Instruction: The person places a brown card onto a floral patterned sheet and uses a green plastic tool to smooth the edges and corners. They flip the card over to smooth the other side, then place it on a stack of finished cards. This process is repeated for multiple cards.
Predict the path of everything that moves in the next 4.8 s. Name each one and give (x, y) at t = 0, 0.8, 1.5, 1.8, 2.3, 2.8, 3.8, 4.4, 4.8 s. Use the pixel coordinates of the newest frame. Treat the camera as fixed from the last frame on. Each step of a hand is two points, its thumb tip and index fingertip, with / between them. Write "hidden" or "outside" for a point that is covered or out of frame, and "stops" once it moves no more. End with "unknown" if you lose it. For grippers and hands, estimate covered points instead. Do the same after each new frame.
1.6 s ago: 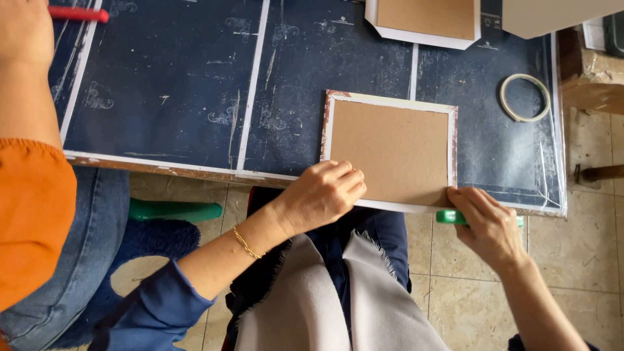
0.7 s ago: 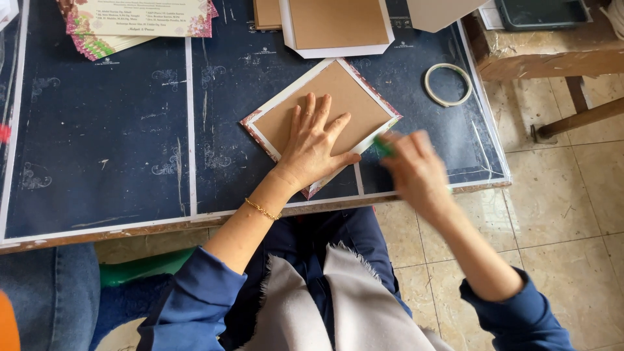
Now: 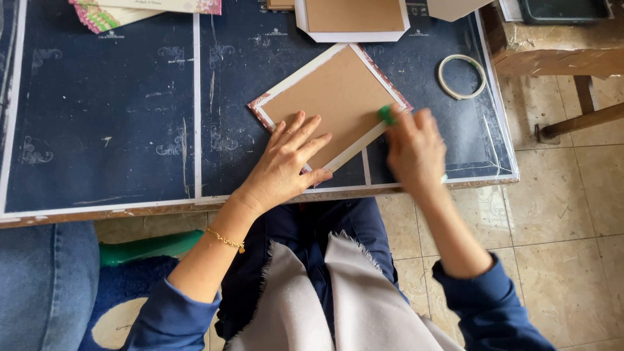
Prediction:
green plastic smoothing tool: (409, 139) (358, 237) (405, 130) (314, 242) (402, 233) (313, 95) (454, 118) stops
brown card with floral printed cover: (330, 117) (325, 111) (317, 108) (332, 119) (311, 129) (308, 134) (215, 32) outside outside
brown card with floral printed cover: (352, 15) (352, 15) (352, 15) (352, 15) (352, 15) (352, 15) (352, 15) outside (352, 49)
left hand: (333, 174)/(331, 135) (414, 108)/(403, 82) (309, 111)/(295, 62) (303, 115)/(279, 94) (319, 208)/(319, 162) (286, 199)/(249, 148) (158, 53)/(160, 67) (348, 27)/(357, 22) (356, 110)/(360, 95)
right hand: (390, 130)/(393, 108) (336, 235)/(328, 213) (396, 128)/(399, 107) (301, 245)/(273, 228) (390, 245)/(367, 226) (286, 91)/(278, 74) (437, 101)/(442, 82) (437, 99)/(444, 81) (434, 99)/(447, 79)

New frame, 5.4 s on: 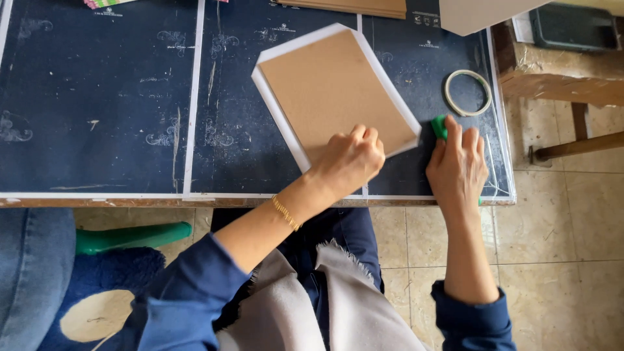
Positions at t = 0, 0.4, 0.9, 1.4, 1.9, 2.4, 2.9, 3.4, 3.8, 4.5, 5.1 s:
green plastic smoothing tool: (456, 158) (427, 139) (363, 181) (327, 210) (427, 227) (423, 175) (428, 132) (406, 124) (405, 121) (399, 221) (408, 200)
brown card with floral printed cover: (334, 102) (326, 98) (326, 100) (326, 98) (339, 149) (328, 151) (321, 106) (323, 101) (315, 105) (333, 143) (332, 139)
left hand: (369, 159)/(365, 157) (379, 152)/(365, 132) (343, 173)/(343, 137) (315, 95)/(323, 88) (347, 238)/(345, 177) (356, 222)/(346, 184) (376, 145)/(363, 95) (332, 176)/(328, 134) (308, 160)/(325, 139) (311, 176)/(300, 155) (345, 218)/(351, 185)
right hand: (439, 143)/(449, 121) (415, 134)/(418, 114) (354, 179)/(351, 156) (315, 208)/(308, 183) (410, 220)/(399, 212) (404, 192)/(405, 173) (404, 122)/(405, 104) (394, 121)/(397, 99) (387, 124)/(393, 102) (385, 210)/(376, 198) (386, 207)/(392, 194)

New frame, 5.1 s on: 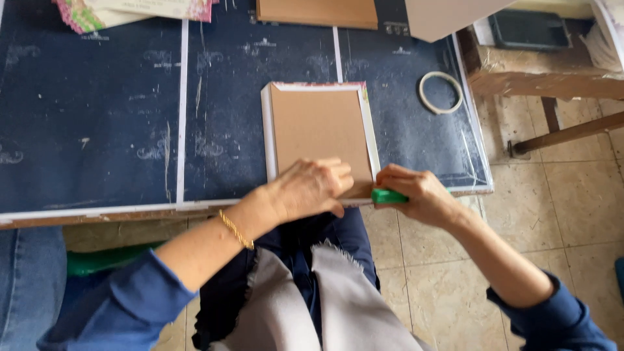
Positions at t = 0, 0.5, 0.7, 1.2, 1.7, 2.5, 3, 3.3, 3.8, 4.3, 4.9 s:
green plastic smoothing tool: (395, 197) (418, 148) (413, 148) (367, 192) (361, 173) (412, 222) (418, 176) (439, 126) (375, 174) (401, 148) (400, 151)
brown card with floral printed cover: (320, 144) (312, 107) (311, 108) (313, 108) (314, 106) (342, 149) (333, 156) (315, 119) (316, 116) (309, 118) (307, 119)
left hand: (338, 219)/(341, 187) (372, 149)/(356, 117) (373, 151)/(356, 115) (339, 170)/(338, 136) (313, 151)/(335, 140) (301, 164)/(288, 145) (345, 214)/(336, 195) (350, 161)/(344, 115) (351, 159)/(345, 117) (315, 182)/(307, 179) (300, 177)/(298, 160)
right hand: (375, 205)/(380, 192) (401, 145)/(404, 128) (388, 135)/(388, 118) (344, 178)/(341, 156) (346, 167)/(345, 150) (374, 215)/(392, 196) (397, 189)/(411, 178) (421, 124)/(436, 110) (355, 164)/(351, 144) (382, 133)/(385, 117) (379, 138)/(386, 120)

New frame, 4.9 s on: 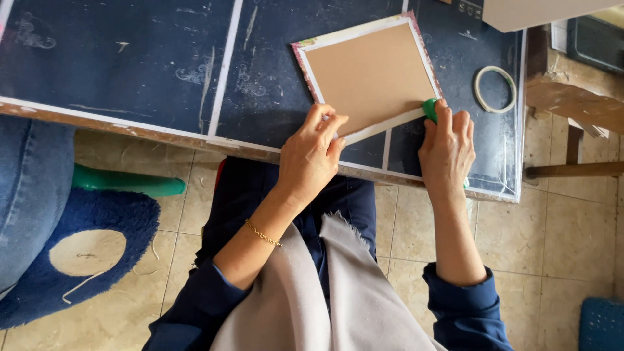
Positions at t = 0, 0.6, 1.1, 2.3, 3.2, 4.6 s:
green plastic smoothing tool: (446, 139) (445, 131) (442, 134) (412, 164) (432, 143) (434, 147)
brown card with floral printed cover: (367, 81) (369, 80) (368, 81) (369, 81) (364, 74) (348, 91)
left hand: (342, 142)/(345, 123) (356, 141)/(341, 127) (338, 142)/(334, 137) (370, 155)/(366, 153) (372, 151)/(378, 118) (327, 131)/(262, 45)
right hand: (427, 122)/(441, 104) (431, 116)/(442, 102) (427, 117)/(440, 103) (376, 160)/(389, 135) (398, 132)/(396, 115) (414, 122)/(417, 104)

